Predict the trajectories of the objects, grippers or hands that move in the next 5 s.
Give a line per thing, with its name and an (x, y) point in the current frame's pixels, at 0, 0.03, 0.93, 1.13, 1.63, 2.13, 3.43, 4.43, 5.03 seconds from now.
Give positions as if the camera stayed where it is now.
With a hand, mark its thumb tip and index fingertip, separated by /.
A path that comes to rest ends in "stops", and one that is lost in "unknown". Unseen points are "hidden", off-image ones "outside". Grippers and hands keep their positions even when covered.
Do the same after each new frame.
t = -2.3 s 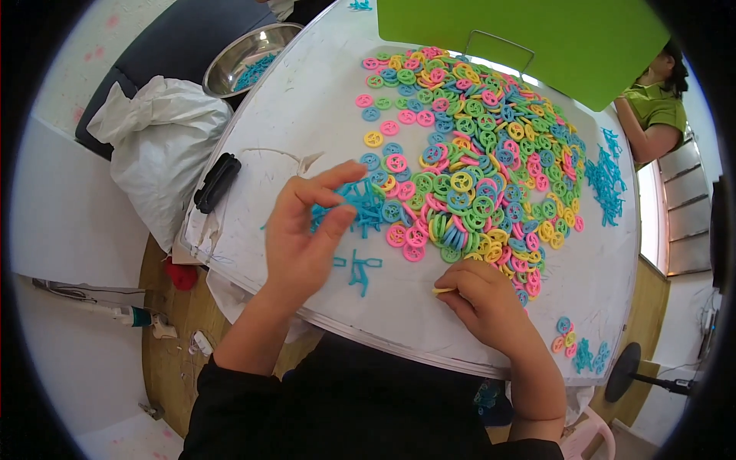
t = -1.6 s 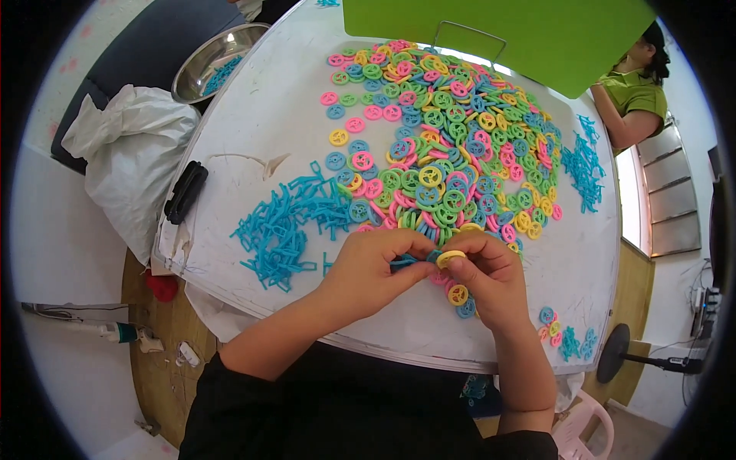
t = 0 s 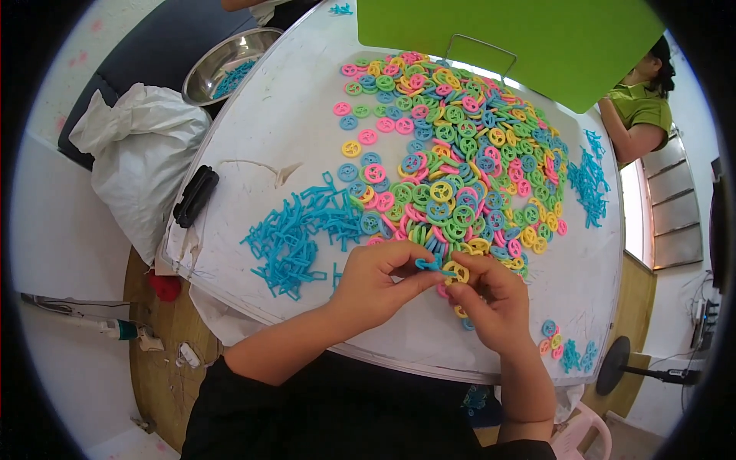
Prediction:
blue plastic toy bike frame: (429, 264) (431, 268) (444, 277) (431, 283) (410, 248) (412, 251) (440, 270) (423, 253) (442, 271)
yellow plastic wheel: (455, 273) (456, 275) (437, 306) (430, 299) (411, 281) (412, 285) (425, 302) (413, 286) (423, 303)
yellow plastic wheel: (461, 309) (461, 309) (461, 309) (461, 309) (461, 309) (462, 311) (462, 273) (440, 308) (440, 308)
left hand: (430, 280)/(434, 261) (430, 281)/(435, 262) (436, 293)/(444, 261) (440, 297)/(447, 269) (416, 259)/(418, 235) (412, 260)/(421, 242) (432, 280)/(438, 266) (420, 263)/(426, 247) (436, 283)/(441, 266)
right hand: (455, 281)/(456, 250) (457, 282)/(455, 252) (460, 291)/(462, 276) (460, 284)/(456, 275) (483, 285)/(483, 275) (462, 314)/(469, 300) (464, 263)/(465, 265) (456, 282)/(457, 266) (462, 268)/(458, 268)

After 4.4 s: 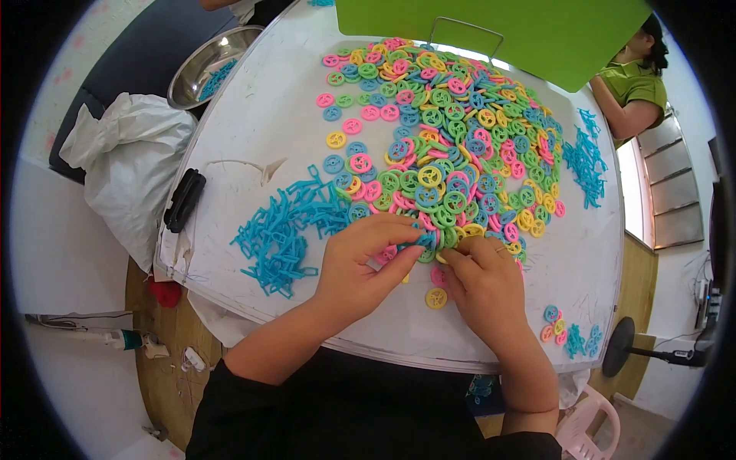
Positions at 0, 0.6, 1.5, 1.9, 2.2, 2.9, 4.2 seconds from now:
blue plastic toy bike frame: (414, 243) (435, 260) (425, 264) (424, 267) (422, 268) hidden hidden
yellow plastic wheel: (406, 277) (418, 294) hidden hidden hidden hidden hidden
left hand: (412, 253)/(417, 236) (430, 273)/(434, 256) (432, 279)/(432, 242) (432, 280)/(429, 248) (438, 281)/(430, 241) (229, 317)/(224, 305) (341, 308)/(342, 292)
right hand: (452, 270)/(452, 254) (456, 257)/(453, 256) (454, 271)/(450, 239) (452, 273)/(445, 249) (452, 272)/(448, 245) (448, 287)/(444, 277) (448, 296)/(449, 278)

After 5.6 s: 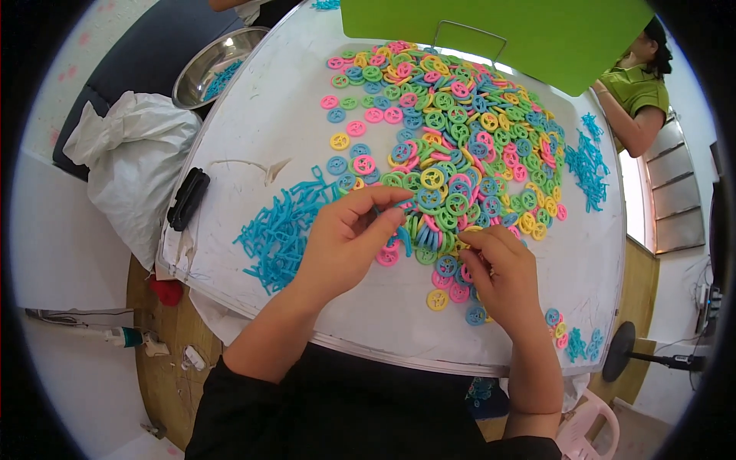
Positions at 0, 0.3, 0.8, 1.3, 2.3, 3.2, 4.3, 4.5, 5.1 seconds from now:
blue plastic toy bike frame: (401, 228) (400, 219) (405, 223) (409, 223) (425, 245) (430, 248) (432, 251) (431, 249) (410, 243)
green plastic wheel: hidden hidden (443, 246) (459, 238) (464, 252) (461, 242) (451, 247) (449, 244) hidden
left hand: (400, 213)/(406, 192) (403, 224)/(406, 202) (409, 229)/(413, 209) (411, 230)/(414, 212) (426, 254)/(430, 236) (432, 259)/(432, 246) (432, 261)/(428, 248) (433, 259)/(428, 249) (420, 232)/(414, 224)
right hand: (471, 251)/(468, 236) (468, 249)/(468, 231) (447, 256)/(448, 237) (463, 243)/(463, 230) (460, 244)/(456, 233) (464, 234)/(461, 241) (450, 264)/(446, 224) (447, 262)/(445, 220) (454, 264)/(448, 232)

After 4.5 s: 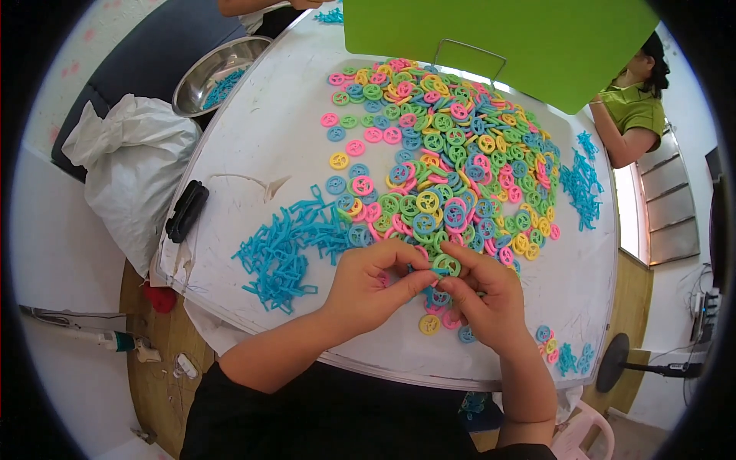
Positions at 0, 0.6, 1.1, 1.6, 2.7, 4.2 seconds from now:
blue plastic toy bike frame: (428, 271) (408, 265) (427, 280) (421, 271) (439, 266) (421, 278)
green plastic wheel: (445, 267) hidden hidden (414, 298) hidden hidden
green plastic wheel: hidden hidden hidden (461, 277) (455, 274) (445, 277)
left hand: (429, 281)/(425, 271) (417, 254)/(411, 247) (437, 282)/(427, 246) (429, 279)/(429, 258) (426, 287)/(438, 274) (431, 295)/(425, 262)
right hand: (443, 284)/(442, 243) (449, 286)/(444, 256) (444, 290)/(444, 278) (457, 285)/(456, 247) (459, 266)/(457, 257) (453, 285)/(442, 258)

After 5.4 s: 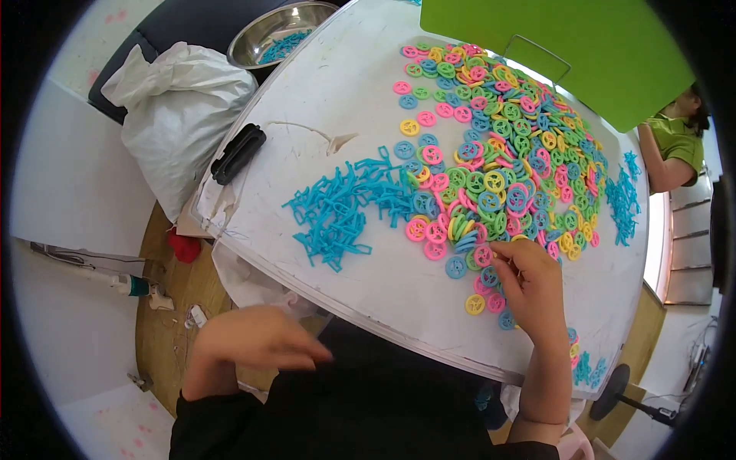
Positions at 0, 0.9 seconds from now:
left hand: (300, 347)/(307, 334) (363, 187)/(372, 174)

